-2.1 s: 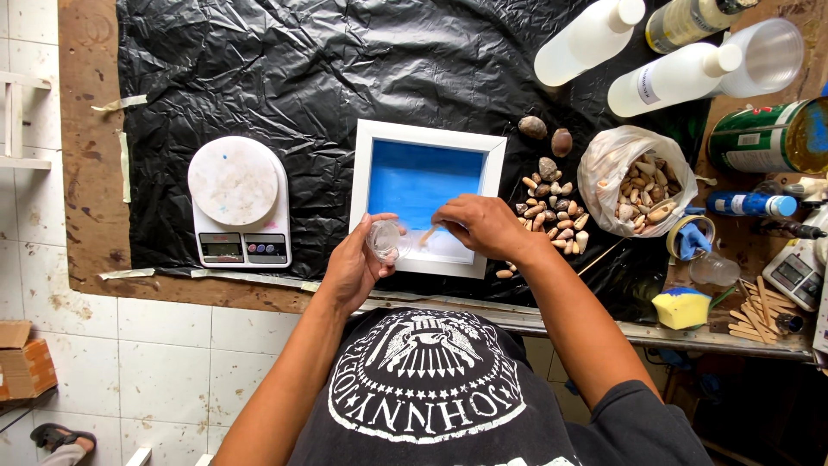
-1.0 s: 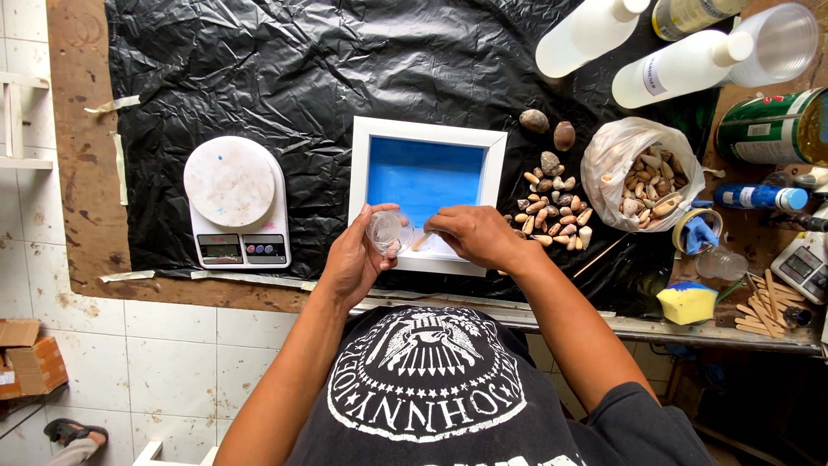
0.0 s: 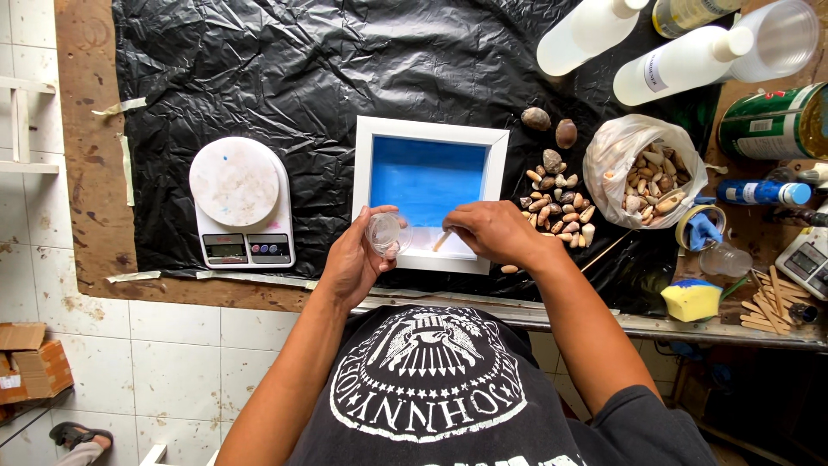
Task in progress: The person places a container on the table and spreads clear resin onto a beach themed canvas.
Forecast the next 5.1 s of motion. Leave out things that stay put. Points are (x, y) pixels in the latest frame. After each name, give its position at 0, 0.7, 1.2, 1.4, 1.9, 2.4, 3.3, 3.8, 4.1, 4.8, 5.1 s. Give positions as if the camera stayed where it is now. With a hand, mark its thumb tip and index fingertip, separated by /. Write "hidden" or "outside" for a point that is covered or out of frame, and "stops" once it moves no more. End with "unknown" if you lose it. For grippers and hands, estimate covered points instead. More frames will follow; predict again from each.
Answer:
small clear plastic cup: (386, 233) (388, 234) (387, 232) (390, 232) (390, 233) (406, 235) (400, 232) stops
left hand: (365, 207)/(395, 208) (368, 207)/(398, 208) (368, 208)/(398, 209) (367, 207)/(399, 209) (367, 207)/(399, 209) (387, 208)/(415, 212) (384, 208)/(409, 210) stops
right hand: (452, 226)/(453, 230) (456, 211)/(451, 217) (452, 220)/(451, 224) (464, 224)/(461, 227) (460, 220)/(454, 226) (481, 222)/(464, 218) (476, 236)/(467, 235) (467, 225)/(464, 228) (463, 225)/(461, 229) (461, 234)/(463, 239) (459, 236)/(458, 242)

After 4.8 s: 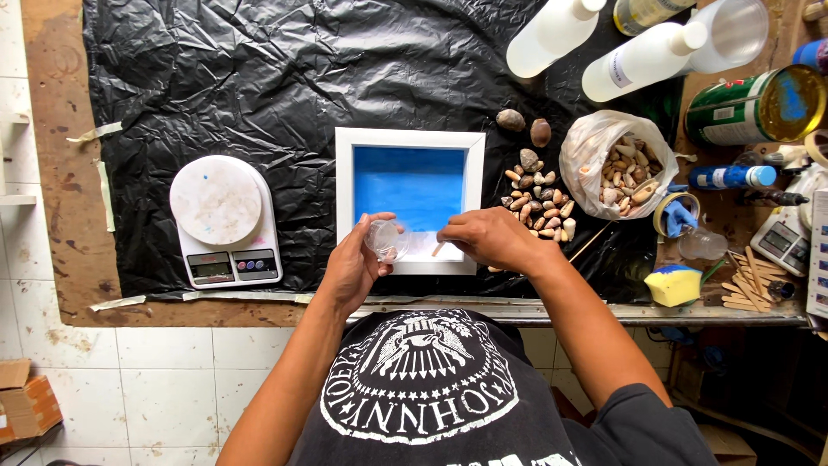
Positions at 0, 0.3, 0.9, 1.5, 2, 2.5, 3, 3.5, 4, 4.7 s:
small clear plastic cup: (383, 238) (383, 239) (384, 240) (383, 240) (397, 239) (399, 239) (389, 239) (367, 240) (353, 233) (313, 242)
left hand: (365, 216)/(393, 216) (363, 217)/(391, 217) (363, 216)/(392, 217) (362, 217)/(389, 217) (381, 217)/(403, 216) (382, 216)/(403, 216) (368, 216)/(393, 215) (330, 210)/(376, 216) (334, 210)/(352, 217) (326, 236)/(298, 221)
right hand: (446, 237)/(449, 241) (444, 239)/(444, 244) (442, 235)/(441, 244) (456, 236)/(450, 234) (459, 240)/(448, 236) (480, 237)/(470, 234) (465, 247)/(463, 242) (458, 229)/(459, 235) stops

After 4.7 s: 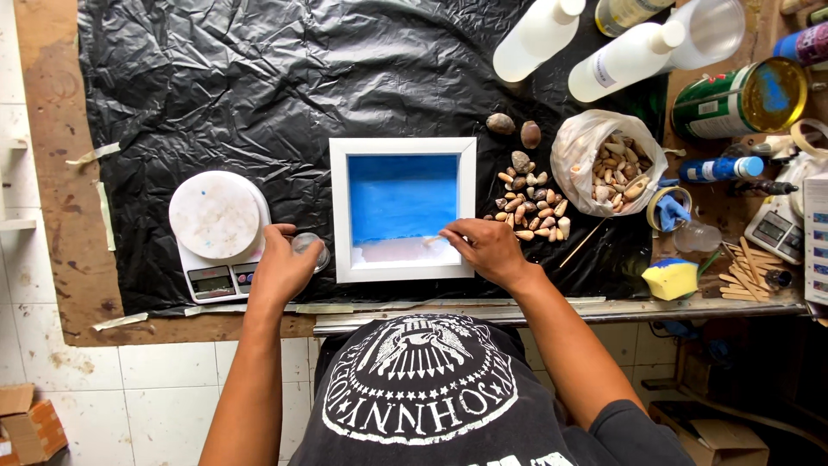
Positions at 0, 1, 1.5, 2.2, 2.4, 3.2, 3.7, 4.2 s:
left hand: (322, 244)/(294, 231) (240, 281)/(286, 326) (141, 300)/(162, 295) (270, 90)/(195, 85) (291, 105)/(198, 81) (303, 123)/(203, 81) stops
right hand: (448, 229)/(447, 235) (438, 229)/(441, 232) (434, 240)/(440, 239) (436, 241)/(447, 241) (438, 241)/(442, 239) (446, 235)/(454, 235) (442, 227)/(443, 223) (437, 234)/(439, 231)

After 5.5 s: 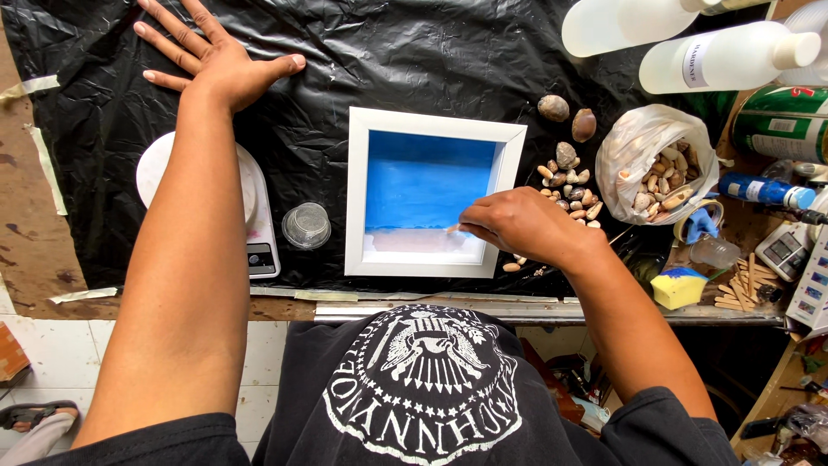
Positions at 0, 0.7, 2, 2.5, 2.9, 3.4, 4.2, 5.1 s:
wooden craft stick: (453, 230) (463, 234) (452, 245) (456, 250) (461, 250) (453, 245) (417, 234) (392, 242)
left hand: (308, 61)/outside (306, 61)/(187, 6) (303, 63)/(187, 10) (303, 62)/(187, 12) (303, 62)/(184, 9) (303, 63)/(187, 9) (303, 61)/(190, 15) (300, 60)/(193, 19)
right hand: (462, 230)/(468, 227) (472, 230)/(484, 230) (458, 240)/(464, 239) (460, 244)/(465, 243) (463, 244)/(473, 244) (458, 240)/(474, 242) (427, 233)/(425, 232) (408, 247)/(403, 241)

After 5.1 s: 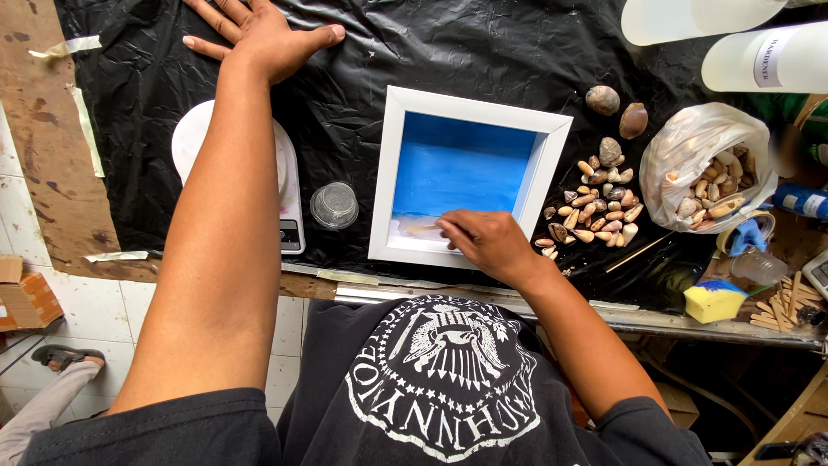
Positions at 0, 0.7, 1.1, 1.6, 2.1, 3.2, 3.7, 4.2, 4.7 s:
wooden craft stick: (422, 228) (409, 234) (406, 234) (422, 230) (410, 236) (420, 224) (411, 220) (410, 222) (409, 229)

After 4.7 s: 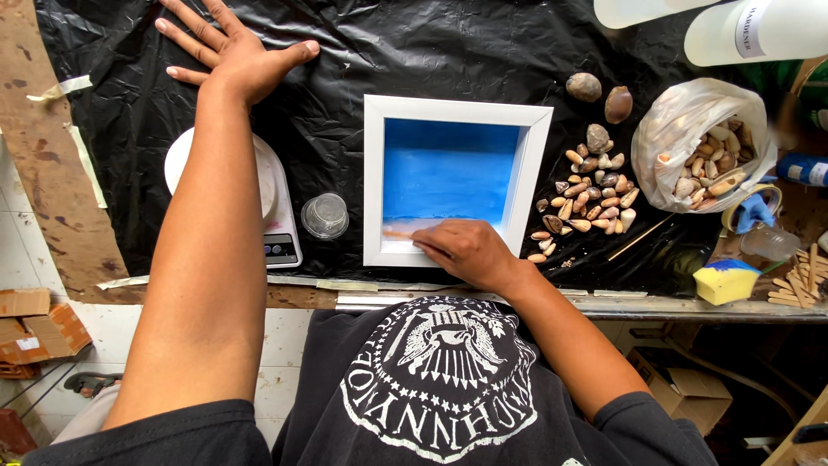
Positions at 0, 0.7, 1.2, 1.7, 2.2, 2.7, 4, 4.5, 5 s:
wooden craft stick: (399, 233) (404, 231) (399, 232) (394, 240) (401, 234) (401, 238) (464, 234) (454, 234) (464, 236)
right hand: (420, 240)/(416, 235) (425, 245)/(420, 236) (422, 242)/(414, 232) (419, 247)/(413, 243) (426, 244)/(418, 238) (421, 240)/(416, 235) (498, 216)/(481, 228) (475, 215)/(461, 225) (484, 220)/(478, 230)

